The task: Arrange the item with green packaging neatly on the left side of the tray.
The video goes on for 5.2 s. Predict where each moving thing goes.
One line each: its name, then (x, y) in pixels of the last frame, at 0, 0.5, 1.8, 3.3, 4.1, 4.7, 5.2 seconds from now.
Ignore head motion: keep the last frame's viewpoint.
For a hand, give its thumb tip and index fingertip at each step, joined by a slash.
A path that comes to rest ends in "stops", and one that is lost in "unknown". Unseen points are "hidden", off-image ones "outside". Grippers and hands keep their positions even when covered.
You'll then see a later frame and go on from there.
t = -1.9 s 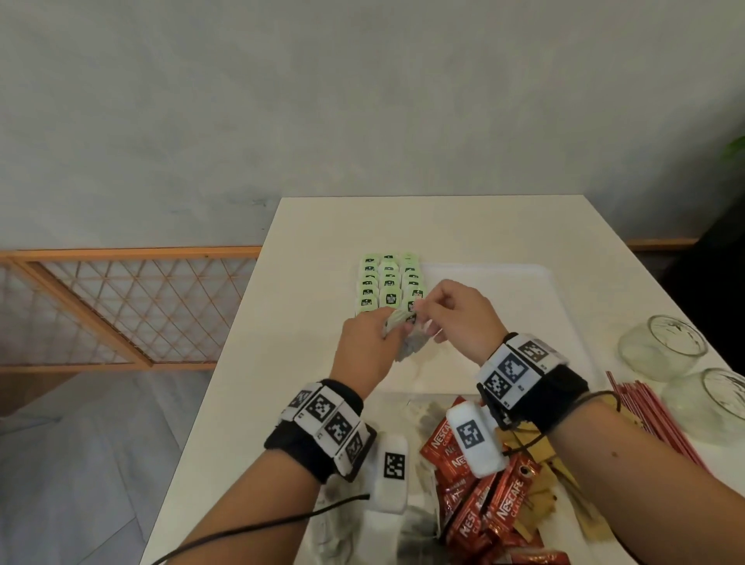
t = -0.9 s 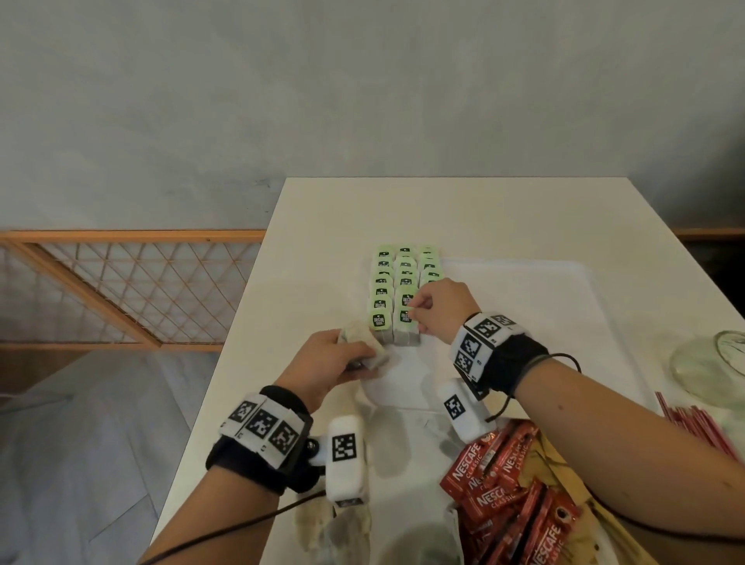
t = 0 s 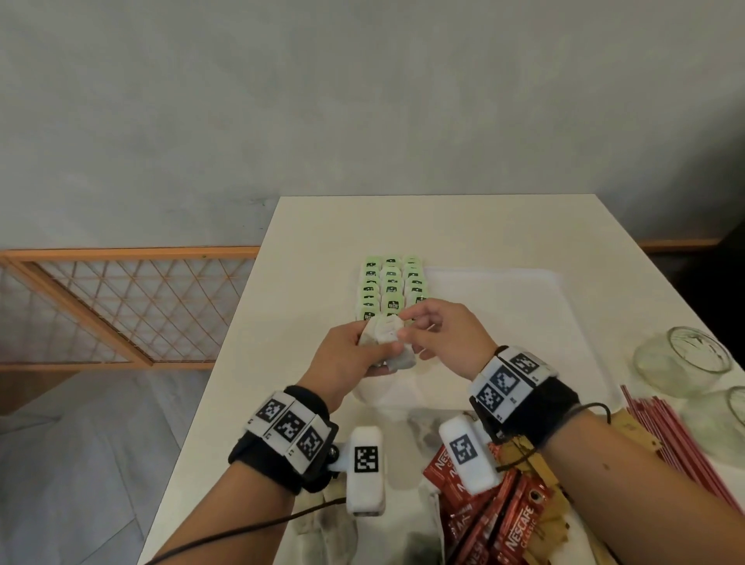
green-tagged tea bag: hidden (410, 352) (427, 350) (416, 325) stops
green-tagged tea bag: hidden hidden hidden hidden (411, 355) (392, 364) (367, 332)
bunch of tea bags: (385, 340) (388, 357) hidden (369, 353) (388, 393) (361, 399) (333, 378)
left hand: (399, 346)/(399, 335) (401, 335)/(404, 338) (421, 341)/(413, 347) (364, 333)/(366, 337) (415, 345)/(407, 347) (377, 349)/(383, 349) (334, 331)/(346, 328)
right hand: (400, 333)/(401, 320) (419, 348)/(411, 328) (430, 338)/(439, 339) (414, 314)/(422, 308) (411, 332)/(409, 357) (400, 352)/(402, 355) (374, 320)/(374, 322)

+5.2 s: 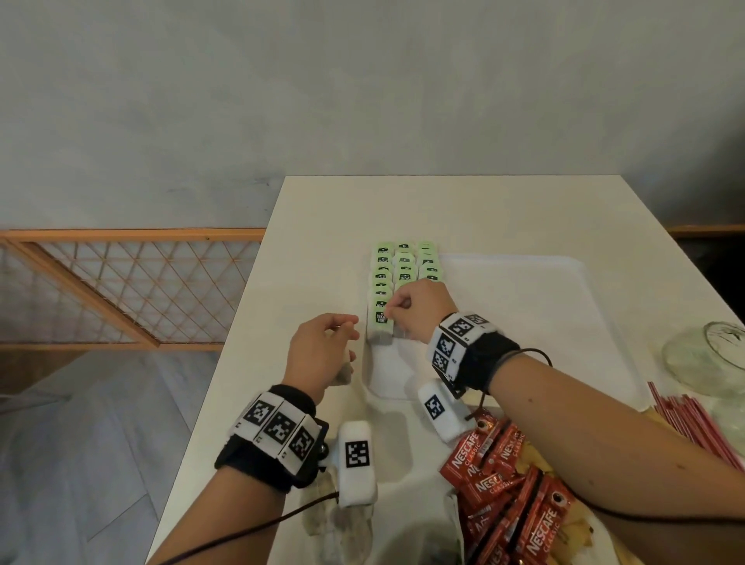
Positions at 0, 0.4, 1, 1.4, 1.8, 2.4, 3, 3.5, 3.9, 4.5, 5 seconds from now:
green-tagged tea bag: hidden hidden (430, 351) (434, 354) (423, 349) (407, 331) stops
green-tagged tea bag: hidden hidden hidden hidden hidden (351, 326) (410, 327) (419, 325) (423, 350) (432, 328) (435, 332)
bunch of tea bags: (345, 370) (392, 357) (404, 342) hidden hidden hidden hidden hidden hidden hidden hidden
green-tagged tea bag: hidden hidden hidden hidden hidden hidden hidden hidden (446, 426) (446, 426) (448, 441)
left hand: (345, 322)/(358, 318) (380, 317)/(389, 303) (402, 326)/(413, 347) (428, 333)/(420, 365) (412, 333)/(403, 362) (344, 309)/(351, 329) (401, 318)/(397, 313) (418, 326)/(417, 329) (406, 343)/(407, 341) (379, 333)/(380, 323) (395, 450)/(392, 424)
right hand: (387, 309)/(387, 312) (387, 356)/(392, 334) (436, 345)/(439, 343) (441, 338)/(435, 343) (432, 330)/(422, 316) (417, 317)/(410, 316) (416, 321)/(428, 331) (429, 315)/(428, 307) (433, 341)/(435, 337) (440, 320)/(444, 314) (444, 442)/(446, 438)

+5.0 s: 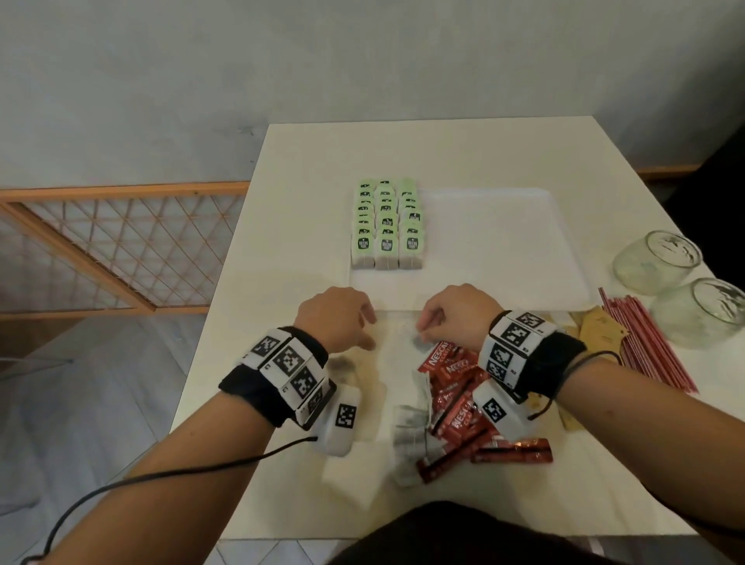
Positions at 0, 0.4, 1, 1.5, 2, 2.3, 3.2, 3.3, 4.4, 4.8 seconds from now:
green-tagged tea bag: (424, 339) (426, 341) (429, 344) (450, 331) (431, 295) (415, 280) (365, 258) (365, 258) hidden hidden
small stack of tea bags: (410, 437) (410, 437) (404, 423) (406, 388) (390, 295) (371, 270) (327, 262) (330, 263) (384, 246) (368, 253)
left hand: (376, 343)/(374, 323) (439, 393)/(403, 387) (410, 452)/(409, 401) (404, 401)/(395, 378) (398, 293)/(389, 287) (370, 263)/(361, 268) (325, 255)/(335, 258) (327, 251)/(340, 256) (398, 252)/(387, 269) (386, 247)/(388, 258)
right hand: (419, 336)/(421, 332) (414, 358)/(417, 324) (427, 339)/(443, 342) (449, 327)/(457, 320) (441, 278)/(434, 278) (441, 271)/(419, 267) (363, 249)/(362, 244) (362, 244)/(362, 238) (405, 225)/(401, 243) (399, 251)/(404, 254)

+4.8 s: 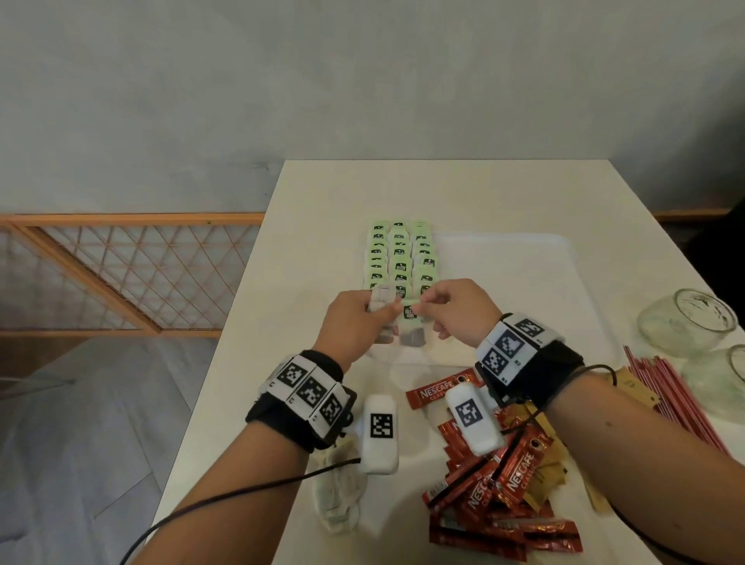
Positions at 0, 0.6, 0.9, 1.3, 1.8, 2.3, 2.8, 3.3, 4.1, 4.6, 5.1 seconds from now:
small stack of tea bags: (382, 305) (364, 312) (384, 305) (384, 319) hidden hidden hidden hidden hidden hidden hidden
green-tagged tea bag: (411, 323) (400, 307) (402, 310) (402, 310) (402, 310) (402, 310) (402, 310) (402, 310) hidden hidden hidden
green-tagged tea bag: hidden hidden hidden (399, 290) (400, 309) (412, 307) (431, 314) (424, 310) stops
green-tagged tea bag: hidden hidden hidden hidden hidden hidden (372, 306) (389, 308) (406, 302) (384, 323) (376, 315)
left hand: (400, 302)/(402, 312) (356, 310)/(373, 306) (374, 304)/(391, 304) (392, 324)/(395, 307) (396, 292)/(385, 318) (410, 297)/(409, 313) (367, 291)/(367, 302) (380, 296)/(379, 299) (397, 293)/(397, 302) (363, 319)/(353, 309) (358, 333)/(348, 321)
right hand: (413, 304)/(419, 307) (408, 300)/(408, 294) (384, 289)/(385, 276) (406, 277)/(411, 277) (408, 291)/(420, 294) (417, 291)/(419, 290) (440, 306)/(442, 304) (408, 287)/(416, 276) (406, 267)/(417, 277) (392, 314)/(395, 311) (383, 316)/(390, 300)

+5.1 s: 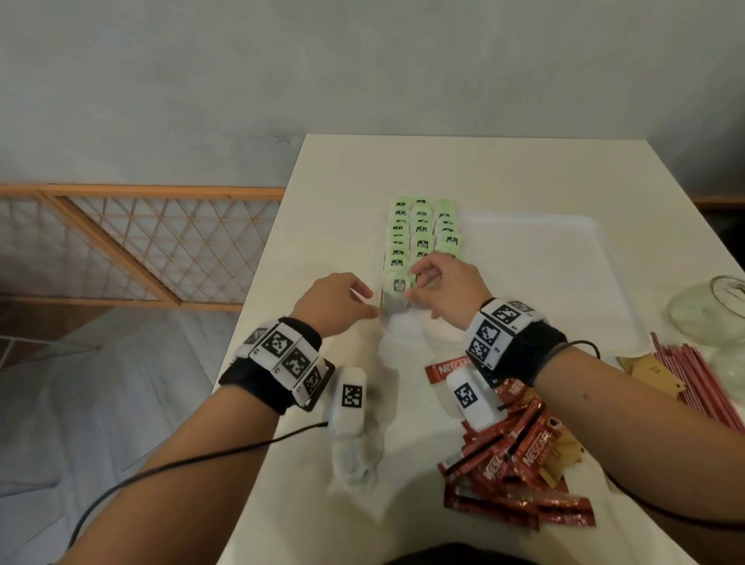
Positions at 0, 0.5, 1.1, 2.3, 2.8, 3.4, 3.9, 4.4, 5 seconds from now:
green-tagged tea bag: hidden hidden hidden (451, 372) (447, 356) (439, 346) (441, 327) (437, 325) (432, 315)
green-tagged tea bag: hidden hidden hidden (420, 353) (421, 354) (413, 362) (411, 330) (414, 325) (417, 320)
pile of white tea bags: (355, 454) (367, 444) (414, 418) (409, 426) stops
left hand: (379, 307)/(369, 296) (371, 454)/(359, 370) (407, 417)/(412, 370) (413, 353)/(400, 347) (419, 350)/(415, 340) (414, 369)/(400, 356) (415, 343)/(411, 340) (438, 304)/(428, 329) (433, 293)/(421, 314)
right hand: (405, 292)/(412, 276) (422, 364)/(424, 352) (433, 407)/(429, 376) (456, 368)/(462, 362) (445, 360)/(450, 358) (433, 349)/(442, 345) (440, 332)/(446, 332) (438, 315)/(442, 308) (437, 291)/(438, 281)

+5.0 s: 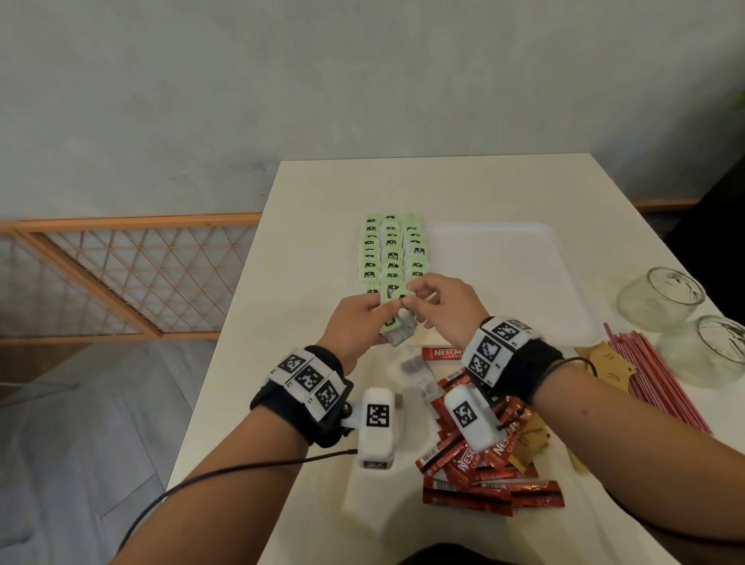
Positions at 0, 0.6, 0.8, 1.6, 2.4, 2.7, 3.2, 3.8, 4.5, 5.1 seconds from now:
green-tagged tea bag: (402, 319) (406, 317) (400, 311) hidden (392, 305) stops
green-tagged tea bag: (389, 325) (359, 292) (355, 292) (403, 294) (416, 307) stops
green-tagged tea bag: hidden hidden hidden (384, 312) (362, 298) (375, 298) (369, 310) stops
white tea bag: (419, 375) (419, 375) (419, 375) (419, 375) (419, 375) (419, 375) (419, 375) (412, 369) (442, 355) (424, 350)
pile of white tea bags: (386, 425) (386, 425) (386, 425) (386, 425) (386, 425) (386, 425) (386, 425) (390, 425) (404, 379) (410, 336)
left hand: (401, 299)/(393, 320) (364, 284)/(365, 299) (358, 288)/(362, 299) (392, 316)/(389, 294) (357, 287)/(360, 285) (368, 294)/(368, 288) (363, 307)/(353, 289) (388, 432)/(396, 386) (401, 376)/(392, 378) (419, 328)/(425, 330)
right hand: (405, 297)/(406, 288) (414, 306)/(412, 306) (406, 297)/(402, 295) (409, 288)/(415, 292) (423, 297)/(427, 298) (412, 276)/(417, 275) (422, 309)/(422, 304) (415, 392)/(394, 354) (438, 356)/(446, 350) (424, 355)/(416, 345)

